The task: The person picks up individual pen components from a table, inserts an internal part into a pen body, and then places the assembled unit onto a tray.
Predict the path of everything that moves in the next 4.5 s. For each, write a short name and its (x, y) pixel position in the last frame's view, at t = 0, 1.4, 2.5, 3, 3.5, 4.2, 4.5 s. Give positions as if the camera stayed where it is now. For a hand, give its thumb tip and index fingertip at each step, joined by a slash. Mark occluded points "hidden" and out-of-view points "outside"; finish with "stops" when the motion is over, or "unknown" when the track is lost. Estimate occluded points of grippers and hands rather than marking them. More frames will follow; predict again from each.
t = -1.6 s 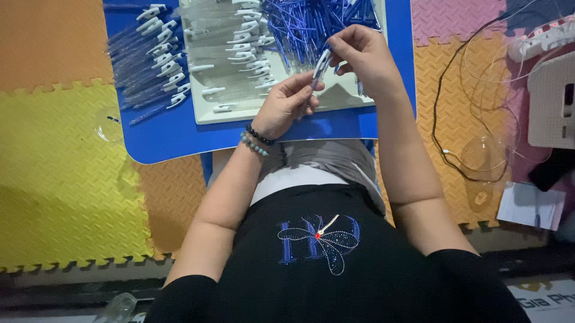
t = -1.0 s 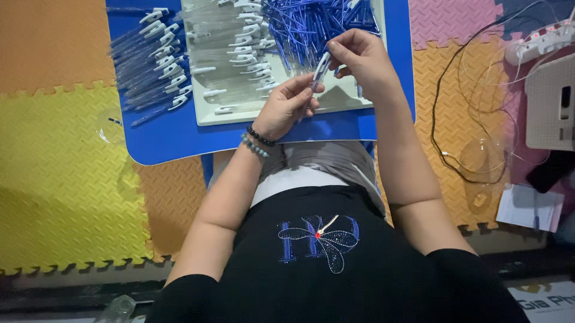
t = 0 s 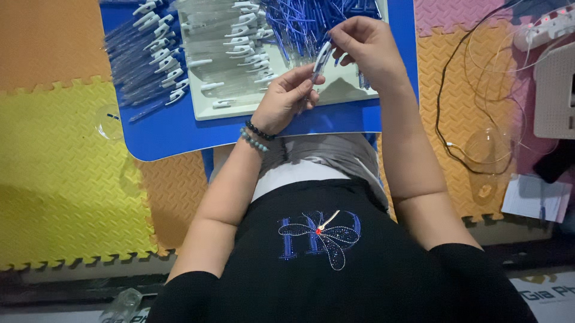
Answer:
clear pen with white clip: (314, 73) (222, 65) (134, 37) hidden hidden hidden hidden
clear pen barrel with white clip: (245, 101) (245, 101) (245, 101) (243, 101) (209, 90) (284, 84) (302, 88)
left hand: (311, 83)/(317, 66) (236, 68)/(237, 49) (133, 59)/(135, 37) (226, 106)/(221, 99) (223, 95)/(221, 87) (277, 54)/(278, 40) (304, 74)/(310, 59)
right hand: (331, 32)/(334, 38) (343, 37)/(336, 34) (337, 63)/(337, 62) (326, 88)/(327, 91) (331, 88)/(329, 81) (341, 69)/(334, 63) (325, 42)/(325, 35)

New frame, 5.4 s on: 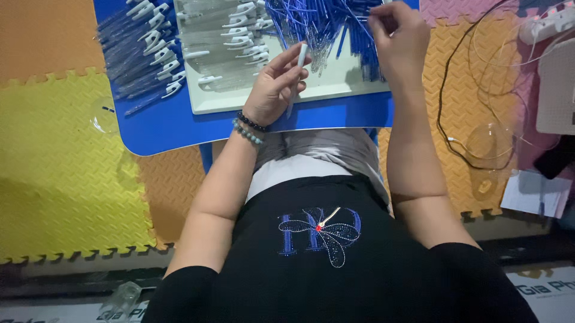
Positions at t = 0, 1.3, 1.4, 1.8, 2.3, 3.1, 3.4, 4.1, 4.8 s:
thin blue ink refill: (374, 13) (373, 21) (365, 13) (332, 24) (310, 38) hidden hidden hidden hidden
blue plastic pen insert: hidden hidden hidden hidden hidden hidden hidden (335, 59) (318, 39)
left hand: (300, 72)/(302, 44) (298, 70)/(304, 54) (298, 71)/(304, 54) (300, 73)/(305, 56) (299, 70)/(305, 54) (295, 65)/(300, 49) (294, 62)/(296, 39) (295, 62)/(297, 35) (302, 72)/(309, 46)
right hand: (370, 16)/(369, 13) outside outside outside (309, 16)/(320, 25) (352, 32)/(349, 33) (351, 37)/(349, 34) (345, 51)/(340, 52) (321, 22)/(328, 22)

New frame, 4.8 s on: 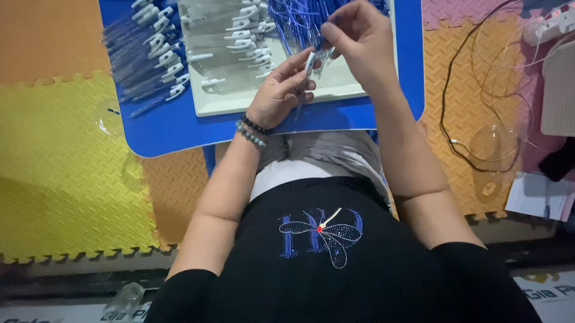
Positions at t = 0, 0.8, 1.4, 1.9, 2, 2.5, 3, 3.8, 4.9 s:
blue plastic pen insert: (321, 42) (316, 45) (316, 45) (317, 44) (316, 42) (317, 45) (317, 45) (313, 41) (313, 56)
right hand: (324, 25)/(331, 25) (317, 40)/(312, 26) (316, 42)/(312, 28) (318, 36)/(319, 28) (321, 33)/(316, 23) (321, 35)/(317, 27) (320, 35)/(317, 27) (312, 33)/(310, 20) (315, 42)/(319, 48)

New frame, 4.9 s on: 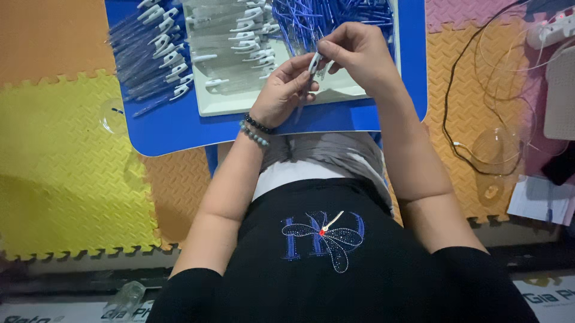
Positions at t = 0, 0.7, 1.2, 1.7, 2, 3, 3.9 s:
clear pen barrel with white clip: (306, 86) (306, 90) (275, 83) (138, 36) (146, 19) hidden hidden
clear pen barrel with white clip: (236, 82) (236, 82) (236, 82) (236, 82) (236, 82) (240, 78) (306, 83)
left hand: (307, 76)/(314, 57) (308, 78)/(314, 60) (289, 76)/(295, 56) (151, 48)/(156, 25) (153, 32)/(163, 16) (252, 83)/(259, 79) (309, 91)/(312, 81)
right hand: (318, 44)/(322, 49) (318, 52)/(321, 57) (347, 36)/(339, 30) (356, 39)/(353, 35) (356, 45)/(353, 43) (346, 57)/(344, 67) (326, 45)/(333, 42)

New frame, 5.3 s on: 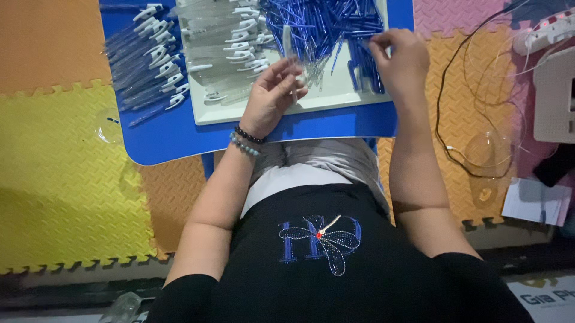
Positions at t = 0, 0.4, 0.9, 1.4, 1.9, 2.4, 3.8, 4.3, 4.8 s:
clear pen barrel with white clip: (290, 61) (295, 63) (300, 67) (301, 72) (299, 70) (302, 73) stops
thin blue ink refill: (382, 45) (403, 37) (380, 49) (354, 61) (325, 76) (347, 31) (312, 61) (301, 71) (305, 73)
blue plastic pen insert: hidden hidden hidden hidden hidden hidden hidden (355, 71) (338, 60)
left hand: (293, 80)/(294, 57) (296, 80)/(301, 60) (302, 84)/(306, 66) (302, 86)/(305, 70) (301, 85)/(303, 67) (302, 88)/(306, 73) (303, 89)/(307, 73) (299, 85)/(301, 71) (302, 89)/(304, 73)
right hand: (369, 42)/(372, 42) (391, 36)/(400, 31) (396, 45)/(392, 46) (388, 39)/(384, 39) (314, 75)/(312, 69) (355, 7)/outside (321, 37)/(313, 34) (353, 63)/(359, 67) (332, 51)/(340, 43)

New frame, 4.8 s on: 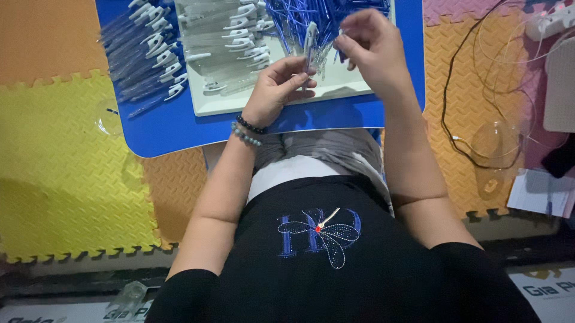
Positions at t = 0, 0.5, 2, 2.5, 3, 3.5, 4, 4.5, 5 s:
clear pen barrel with white clip: (307, 58) (312, 66) (311, 67) (311, 66) (312, 70) (313, 74) (314, 70) stops
blue plastic pen insert: (342, 48) (331, 21) (326, 28) (323, 34) hidden hidden hidden hidden hidden
left hand: (304, 78)/(306, 61) (308, 81)/(312, 67) (308, 83)/(311, 68) (307, 82)/(312, 65) (306, 84)/(311, 69) (308, 86)/(314, 70) (308, 86)/(314, 69) (309, 83)/(314, 66) (309, 82)/(312, 65)
right hand: (336, 37)/(344, 28) (333, 6)/outside (322, 21)/(332, 13) (323, 19)/(327, 24) (325, 30)/(329, 29) (326, 31)/(333, 37) (325, 26)/(333, 31) (330, 24)/(329, 28) (322, 34)/(323, 14)

